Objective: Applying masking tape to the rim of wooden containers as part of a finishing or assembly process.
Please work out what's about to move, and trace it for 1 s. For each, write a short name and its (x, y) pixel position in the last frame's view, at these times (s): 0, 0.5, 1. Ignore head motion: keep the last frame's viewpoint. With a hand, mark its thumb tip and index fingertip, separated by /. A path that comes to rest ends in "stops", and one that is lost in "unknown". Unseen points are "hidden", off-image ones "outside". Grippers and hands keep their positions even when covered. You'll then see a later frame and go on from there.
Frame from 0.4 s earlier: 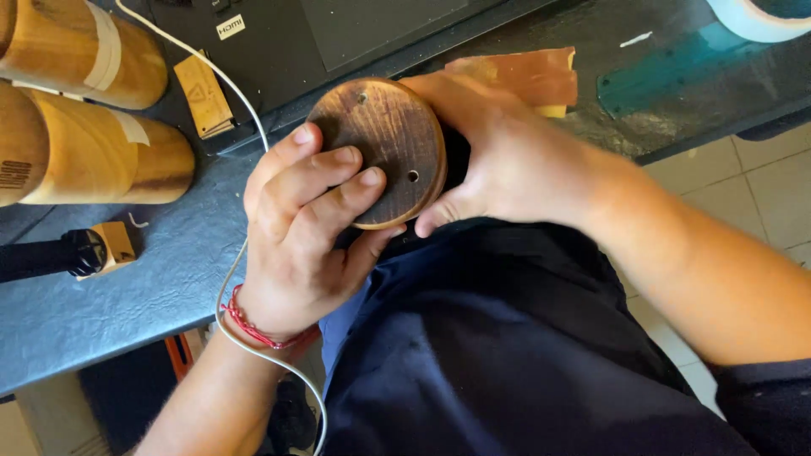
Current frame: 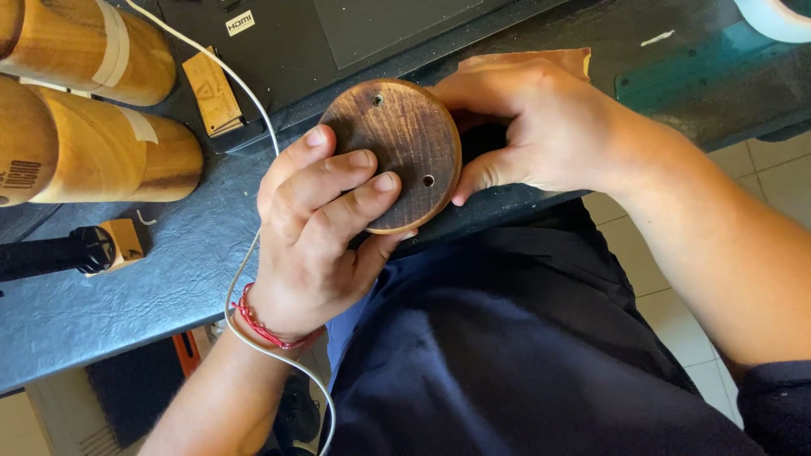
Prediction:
left hand: (410, 217)/(381, 188) (409, 232)/(383, 184) (433, 235)/(349, 127)
right hand: (454, 206)/(415, 113) (474, 194)/(480, 97) (433, 287)/(469, 164)

